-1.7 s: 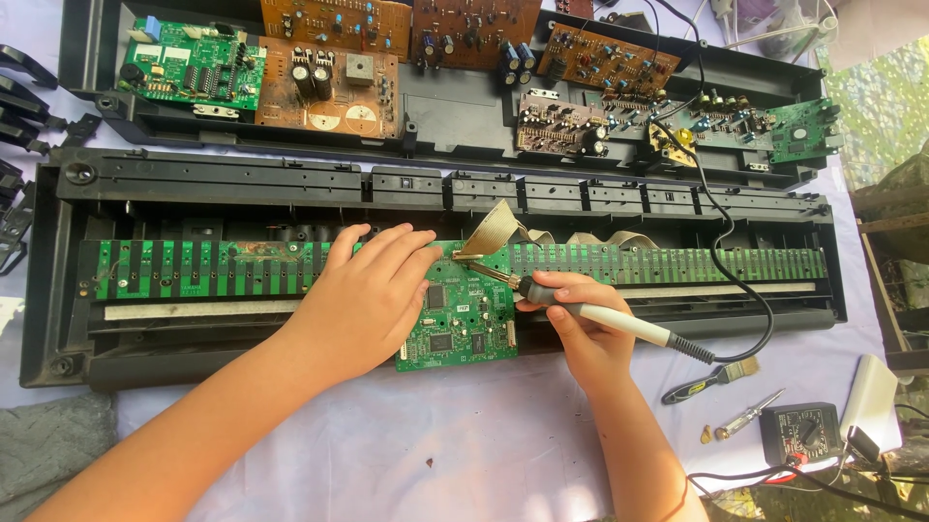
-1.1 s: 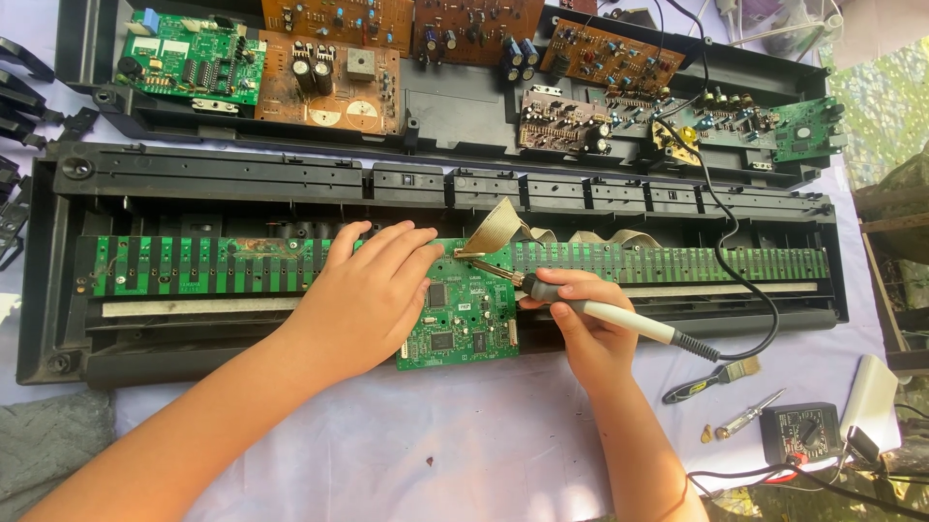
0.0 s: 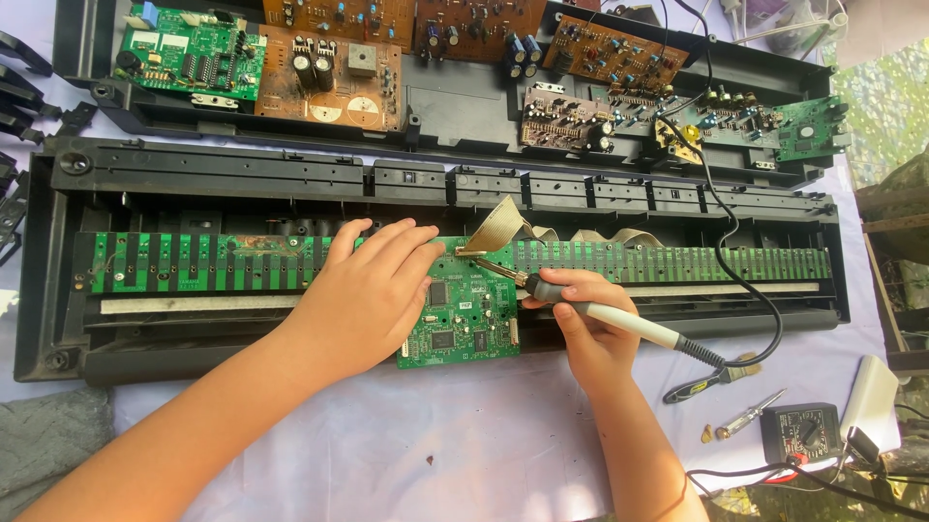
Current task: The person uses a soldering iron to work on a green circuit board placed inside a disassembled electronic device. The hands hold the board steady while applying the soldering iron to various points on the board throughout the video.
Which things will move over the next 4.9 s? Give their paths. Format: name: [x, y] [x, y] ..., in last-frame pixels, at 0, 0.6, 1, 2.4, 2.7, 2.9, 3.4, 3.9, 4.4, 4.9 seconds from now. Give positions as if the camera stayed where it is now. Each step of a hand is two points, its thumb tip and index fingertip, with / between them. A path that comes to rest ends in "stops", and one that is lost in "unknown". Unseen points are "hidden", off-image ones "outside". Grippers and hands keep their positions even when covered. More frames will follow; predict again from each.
white and grey soldering iron: [594, 310] [591, 312] [588, 312] [599, 305] [610, 302] [614, 299] [603, 306] [589, 309] [593, 315] [601, 310]
right hand: [555, 305]/[563, 303] [552, 306]/[558, 304] [549, 307]/[557, 304] [561, 298]/[572, 302] [578, 291]/[587, 295] [583, 288]/[593, 292] [570, 295]/[578, 297] [547, 302]/[560, 301] [560, 310]/[564, 303] [570, 306]/[574, 301]

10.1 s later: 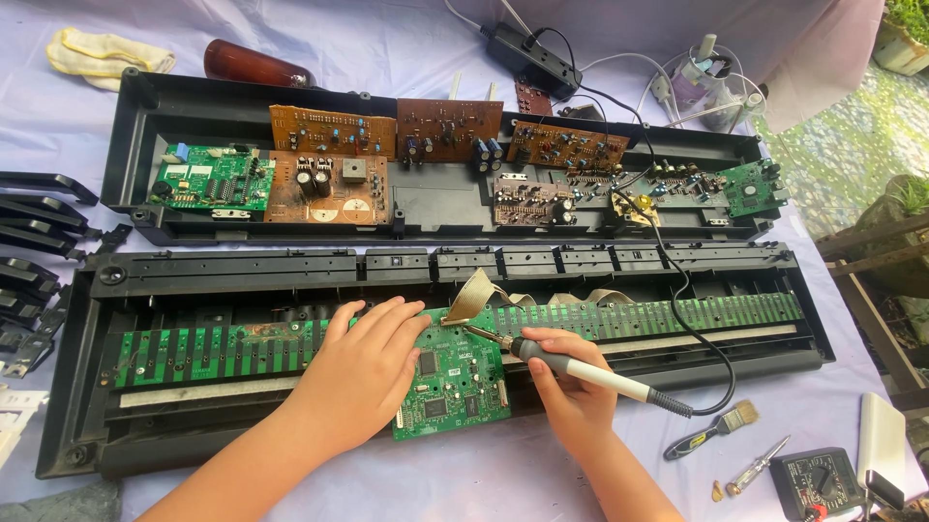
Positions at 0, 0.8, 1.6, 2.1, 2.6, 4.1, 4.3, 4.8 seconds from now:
left hand: [413, 358]/[426, 323] [414, 356]/[426, 322] [408, 366]/[448, 322] [410, 363]/[446, 323] [409, 364]/[442, 324] [409, 364]/[441, 324] [410, 363]/[441, 324] [414, 355]/[432, 319]

